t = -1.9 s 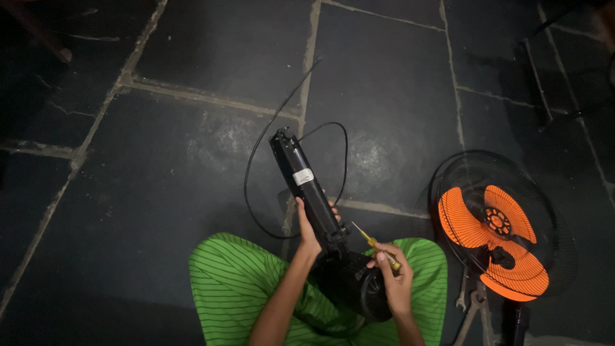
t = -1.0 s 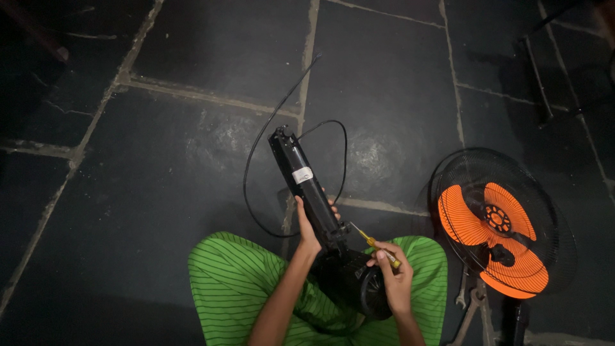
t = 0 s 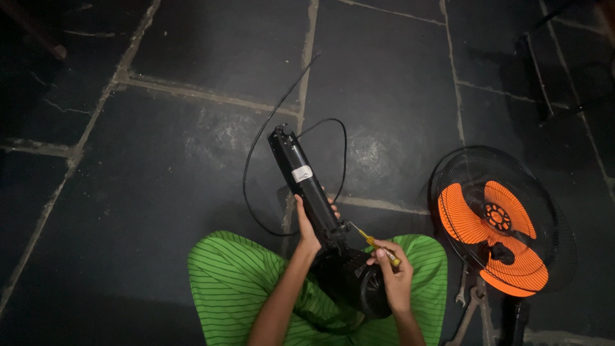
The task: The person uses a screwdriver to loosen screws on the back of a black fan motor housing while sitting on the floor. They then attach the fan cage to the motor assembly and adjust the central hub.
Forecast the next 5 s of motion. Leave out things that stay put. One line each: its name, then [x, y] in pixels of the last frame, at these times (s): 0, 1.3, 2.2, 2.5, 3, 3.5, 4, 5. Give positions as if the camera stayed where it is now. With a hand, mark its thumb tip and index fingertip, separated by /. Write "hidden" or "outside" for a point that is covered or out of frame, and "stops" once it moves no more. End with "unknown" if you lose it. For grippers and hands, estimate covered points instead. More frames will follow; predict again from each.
yellow-handled screwdriver: [375, 244] [374, 244] [374, 244] [374, 244] [377, 242] [361, 247] [346, 240] [337, 237]
right hand: [379, 251]/[375, 242] [379, 251]/[375, 242] [379, 251]/[374, 242] [379, 251]/[375, 242] [377, 254]/[377, 243] [358, 254]/[359, 240] [350, 245]/[349, 235] [342, 245]/[337, 233]

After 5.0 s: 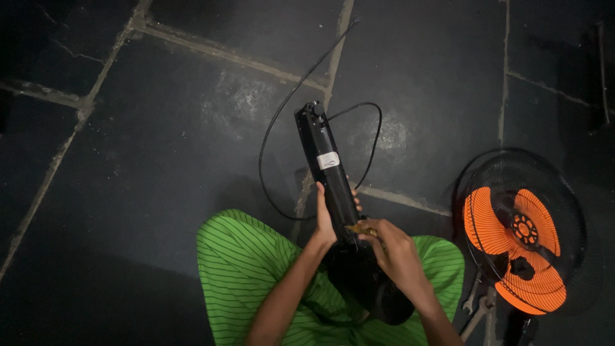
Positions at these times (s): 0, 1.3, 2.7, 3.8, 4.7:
yellow-handled screwdriver: [362, 229] [364, 230] [355, 212] [369, 224] [369, 236]
right hand: [366, 238]/[364, 225] [366, 237]/[365, 225] [353, 226]/[351, 210] [367, 233]/[364, 215] [390, 250]/[377, 235]

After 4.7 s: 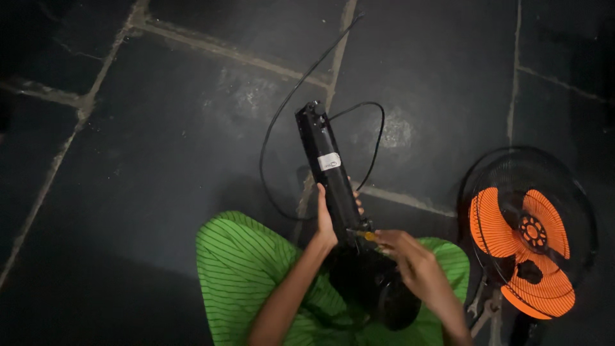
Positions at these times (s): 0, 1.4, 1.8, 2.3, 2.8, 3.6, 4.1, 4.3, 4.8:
yellow-handled screwdriver: [371, 237] [358, 239] [356, 239] [356, 226] [356, 232] stops
right hand: [392, 252]/[378, 237] [380, 261]/[362, 246] [373, 258]/[361, 243] [352, 231]/[355, 215] [369, 238]/[358, 225] [354, 244]/[350, 209] [361, 240]/[353, 229] [355, 242]/[355, 230] [348, 234]/[364, 217]

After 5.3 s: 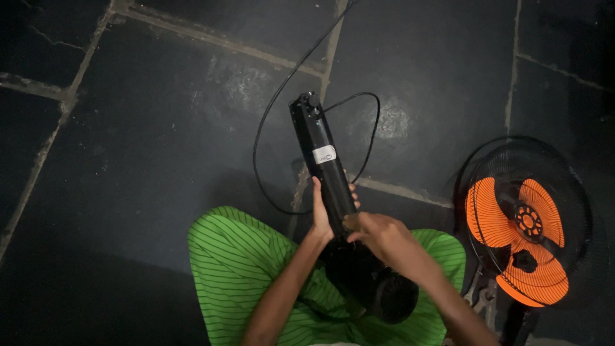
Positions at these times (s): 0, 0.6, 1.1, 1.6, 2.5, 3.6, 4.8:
yellow-handled screwdriver: [352, 222] [355, 222] [369, 228] [356, 230] [354, 228] [355, 232] [362, 228]
right hand: [353, 237]/[352, 224] [351, 231]/[353, 212] [390, 239]/[375, 221] [369, 241]/[361, 224] [366, 238]/[357, 220] [350, 239]/[365, 234] [351, 226]/[374, 232]

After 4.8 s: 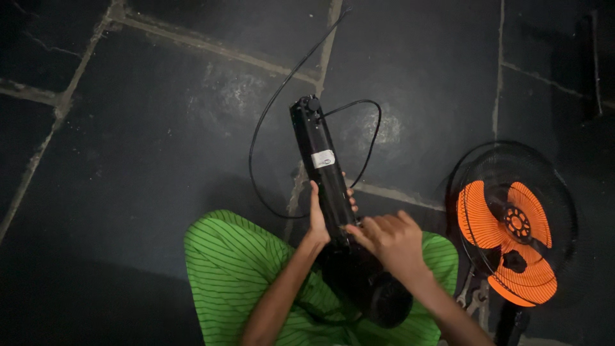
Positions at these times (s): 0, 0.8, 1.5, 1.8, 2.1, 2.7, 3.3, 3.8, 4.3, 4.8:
yellow-handled screwdriver: [359, 231] [349, 231] [357, 231] [364, 233] [360, 234] [357, 232] [352, 231] [350, 230] [350, 233] [348, 224]
right hand: [348, 228]/[371, 234] [370, 246]/[346, 232] [346, 232]/[367, 231] [381, 249]/[373, 233] [382, 250]/[366, 233] [374, 246]/[364, 233] [372, 242]/[357, 226] [348, 235]/[367, 236] [347, 246]/[341, 231] [337, 235]/[342, 203]

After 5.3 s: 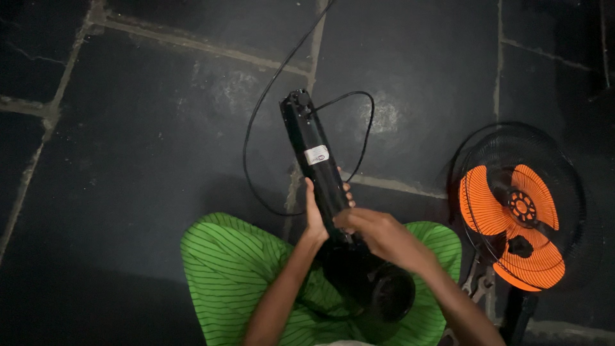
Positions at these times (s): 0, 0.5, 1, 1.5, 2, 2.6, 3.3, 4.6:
yellow-handled screwdriver: [343, 223] [344, 224] [343, 222] [345, 224] [342, 220] [375, 215] [352, 227] [348, 223]
right hand: [365, 231]/[337, 221] [348, 234]/[345, 221] [336, 233]/[340, 208] [355, 235]/[339, 223] [332, 219]/[352, 218] [381, 223]/[378, 208] [364, 237]/[353, 224] [359, 232]/[351, 218]

